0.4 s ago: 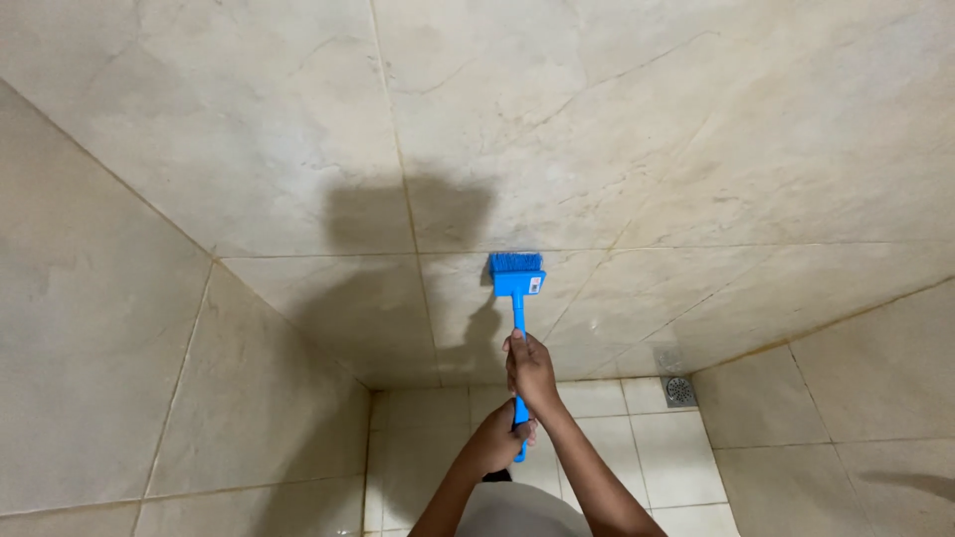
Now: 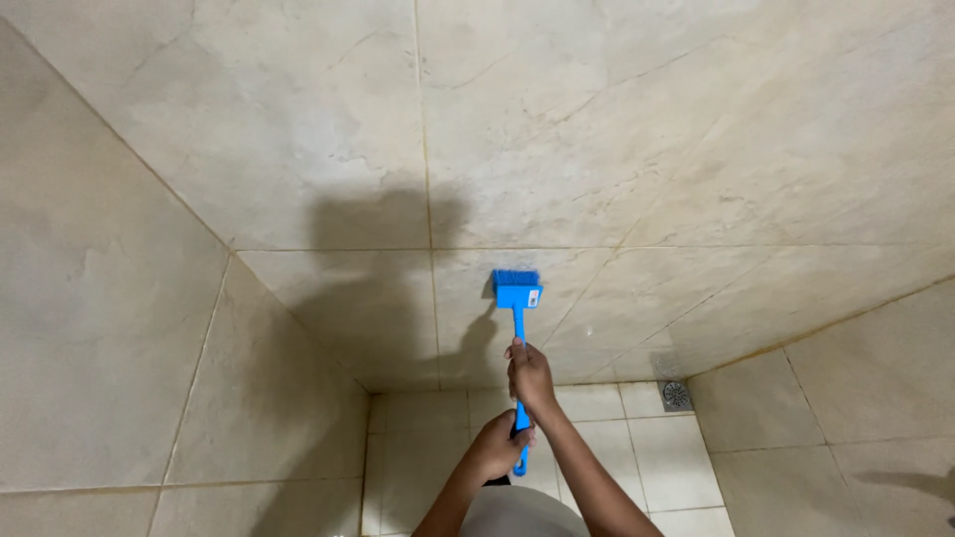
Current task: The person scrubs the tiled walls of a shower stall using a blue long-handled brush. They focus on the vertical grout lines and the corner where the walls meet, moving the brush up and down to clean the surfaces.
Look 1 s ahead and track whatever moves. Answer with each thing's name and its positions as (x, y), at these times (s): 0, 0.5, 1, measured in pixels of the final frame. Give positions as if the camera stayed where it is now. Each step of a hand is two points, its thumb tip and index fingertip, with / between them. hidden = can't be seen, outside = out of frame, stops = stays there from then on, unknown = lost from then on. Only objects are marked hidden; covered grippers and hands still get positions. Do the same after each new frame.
blue long-handled scrub brush: (519, 328) (531, 323) (543, 316)
left hand: (530, 433)/(530, 430) (544, 424)/(544, 425) (563, 412)/(563, 416)
right hand: (517, 339)/(507, 358) (530, 335)/(520, 354) (543, 331)/(535, 350)

